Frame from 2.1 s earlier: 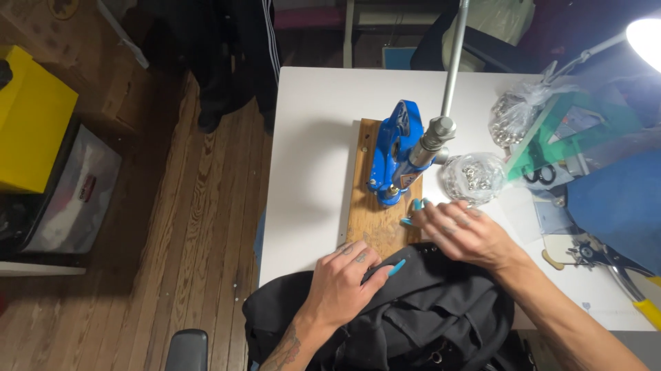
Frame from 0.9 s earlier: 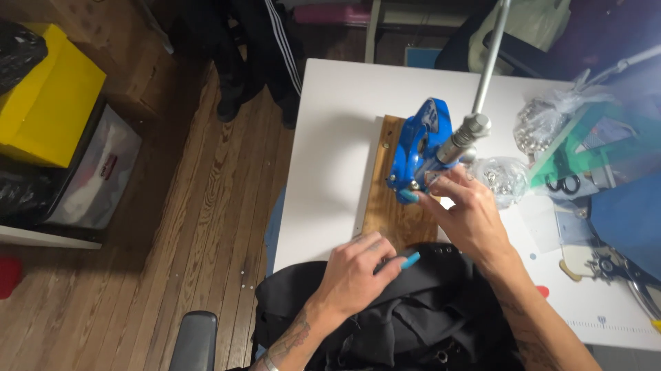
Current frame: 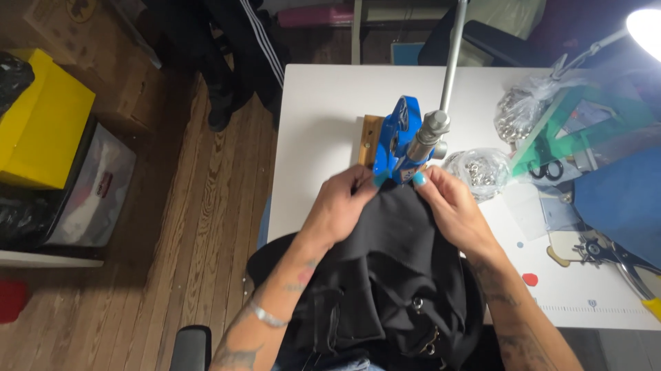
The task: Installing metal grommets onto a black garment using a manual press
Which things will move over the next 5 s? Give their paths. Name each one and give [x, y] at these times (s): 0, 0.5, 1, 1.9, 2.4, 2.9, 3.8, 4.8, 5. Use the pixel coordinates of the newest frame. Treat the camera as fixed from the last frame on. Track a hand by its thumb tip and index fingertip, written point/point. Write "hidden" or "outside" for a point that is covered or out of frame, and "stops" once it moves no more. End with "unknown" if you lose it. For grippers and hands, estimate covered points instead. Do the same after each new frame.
black garment: [387, 273] [383, 272] [379, 278] [380, 278] [381, 278] [379, 280] [371, 289] [385, 278] [392, 295]
metal lever of blue grommet press: [453, 57] [453, 57] [453, 57] [456, 56] [502, 117] [474, 215] [443, 93] [418, 66] [418, 66]
left hand: [378, 182]/[371, 195] [369, 176]/[369, 190] [383, 193]/[383, 171] [392, 192]/[400, 178] [393, 192]/[400, 186] [393, 194]/[396, 180] [375, 212]/[369, 177] [345, 207]/[341, 218] [361, 231]/[350, 235]
right hand: [415, 179]/[414, 197] [404, 175]/[404, 191] [396, 174]/[398, 193] outside [605, 31]/[604, 15] [486, 296]/[504, 320] [522, 78]/[537, 44] [446, 210]/[446, 219] [456, 231]/[462, 229]

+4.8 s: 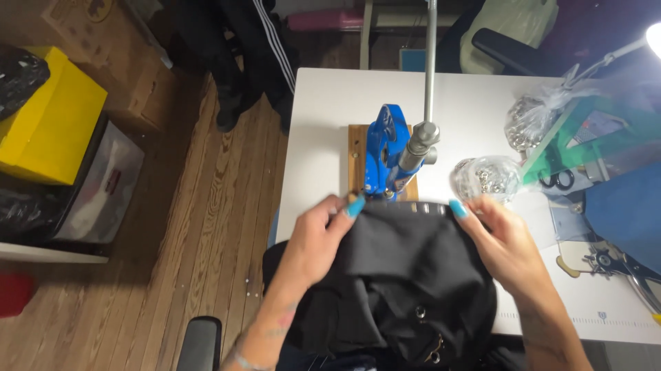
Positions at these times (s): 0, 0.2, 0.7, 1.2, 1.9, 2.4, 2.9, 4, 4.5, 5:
black garment: [393, 278] [399, 296] [400, 301] [397, 300] [391, 303] [387, 302] [385, 303] [386, 298] [385, 295] [390, 288]
small metal grommet: hidden hidden hidden hidden hidden [411, 190] [413, 208] [382, 193] [386, 195] [386, 195]
left hand: [354, 207]/[349, 218] [369, 231]/[358, 235] [365, 233]/[353, 238] [363, 235]/[353, 237] [366, 235]/[355, 237] [366, 234]/[353, 239] [366, 234]/[354, 240] [366, 235]/[355, 239] [364, 228]/[366, 226] [378, 210]/[377, 218]
right hand: [454, 212]/[454, 221] [464, 233]/[470, 231] [481, 173]/[481, 166] [488, 181]/[498, 186] [430, 214]/[439, 220] [423, 199]/[417, 188] [423, 213]/[432, 201] [383, 197]/[388, 180] [420, 230]/[417, 214] [412, 219]/[414, 226]

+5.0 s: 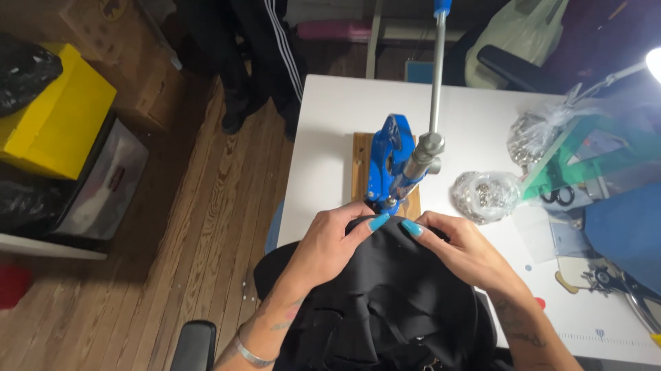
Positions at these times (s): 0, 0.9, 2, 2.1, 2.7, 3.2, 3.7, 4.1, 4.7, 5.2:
black garment: [387, 294] [380, 279] [378, 287] [379, 288] [382, 293] [378, 284] [375, 281] [375, 284] [374, 284] [375, 279]
metal lever of blue grommet press: [437, 72] [437, 72] [437, 72] [437, 72] [437, 72] [484, 108] [475, 211] [471, 201] [429, 68] [437, 71]
left hand: [378, 216]/[377, 224] [370, 190]/[369, 201] [392, 205]/[391, 186] [399, 201]/[395, 189] [397, 206]/[394, 188] [393, 207]/[391, 193] [389, 205]/[388, 188] [389, 209]/[385, 192] [389, 208]/[382, 182] [362, 204]/[352, 212]
right hand: [411, 227]/[414, 233] [404, 195]/[407, 209] [388, 193]/[393, 208] [388, 192]/[393, 208] [466, 47]/[462, 65] [535, 35]/[557, 5] [541, 263]/[513, 282] [531, 223]/[532, 230] [449, 46]/[437, 55] [414, 198]/[422, 201]

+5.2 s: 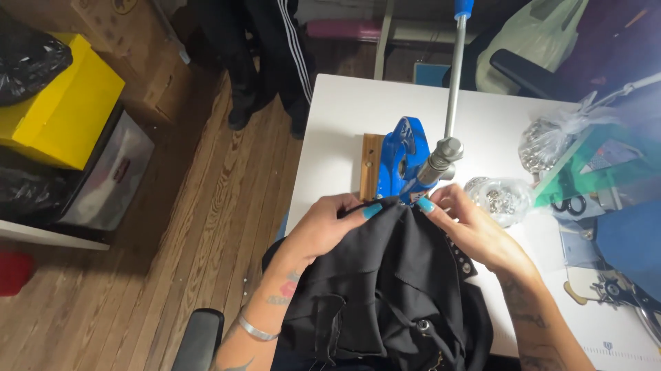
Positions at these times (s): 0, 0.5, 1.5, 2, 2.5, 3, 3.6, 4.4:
black garment: [382, 283] [399, 295] [396, 317] [392, 319] [391, 317] [400, 320] [397, 291] [395, 283]
left hand: [372, 207]/[361, 215] [379, 223]/[373, 231] [379, 243]/[361, 248] [383, 243]/[362, 247] [380, 241]/[363, 246] [399, 261]/[384, 256] [374, 191]/[373, 207] [374, 192]/[374, 209]
right hand: [425, 203]/[432, 206] [458, 223]/[464, 245] [501, 202]/[512, 204] [403, 210]/[412, 206] [404, 215]/[412, 198] [429, 261]/[438, 257] [422, 194]/[422, 210] [416, 198]/[419, 210]

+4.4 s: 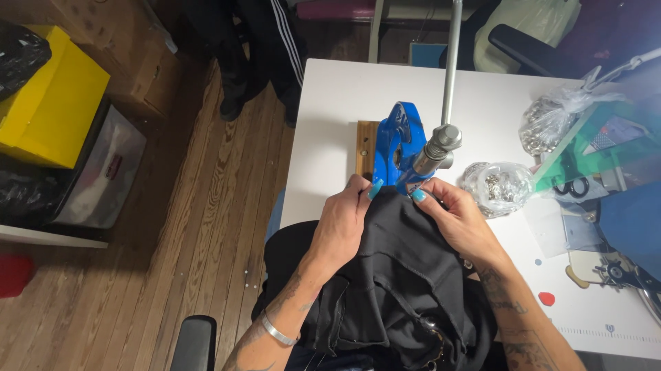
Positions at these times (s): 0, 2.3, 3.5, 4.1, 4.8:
black garment: [393, 278] [381, 289] [387, 271] [407, 300] [395, 316]
metal lever of blue grommet press: [451, 62] [482, 233] [451, 60] stops
left hand: [368, 185]/[368, 202] [397, 200]/[397, 185] [374, 204]/[381, 197] [377, 240]/[355, 247] [373, 246]/[351, 251]
right hand: [412, 189]/[415, 202] [521, 315]/outside [431, 206]/[429, 219] [482, 233]/[489, 240] [495, 194]/[497, 188]

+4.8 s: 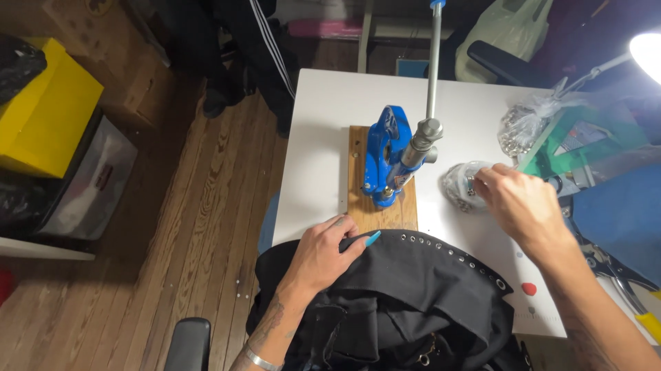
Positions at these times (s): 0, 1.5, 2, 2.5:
black garment: [393, 304] [395, 306] [386, 275] [382, 272]
left hand: [370, 239]/[349, 244] [386, 250]/[369, 235] [379, 188]/[380, 195] [377, 184]/[374, 193]
right hand: [481, 190]/[483, 185] [416, 250]/[428, 239] [414, 196]/[414, 213] [410, 184]/[416, 200]

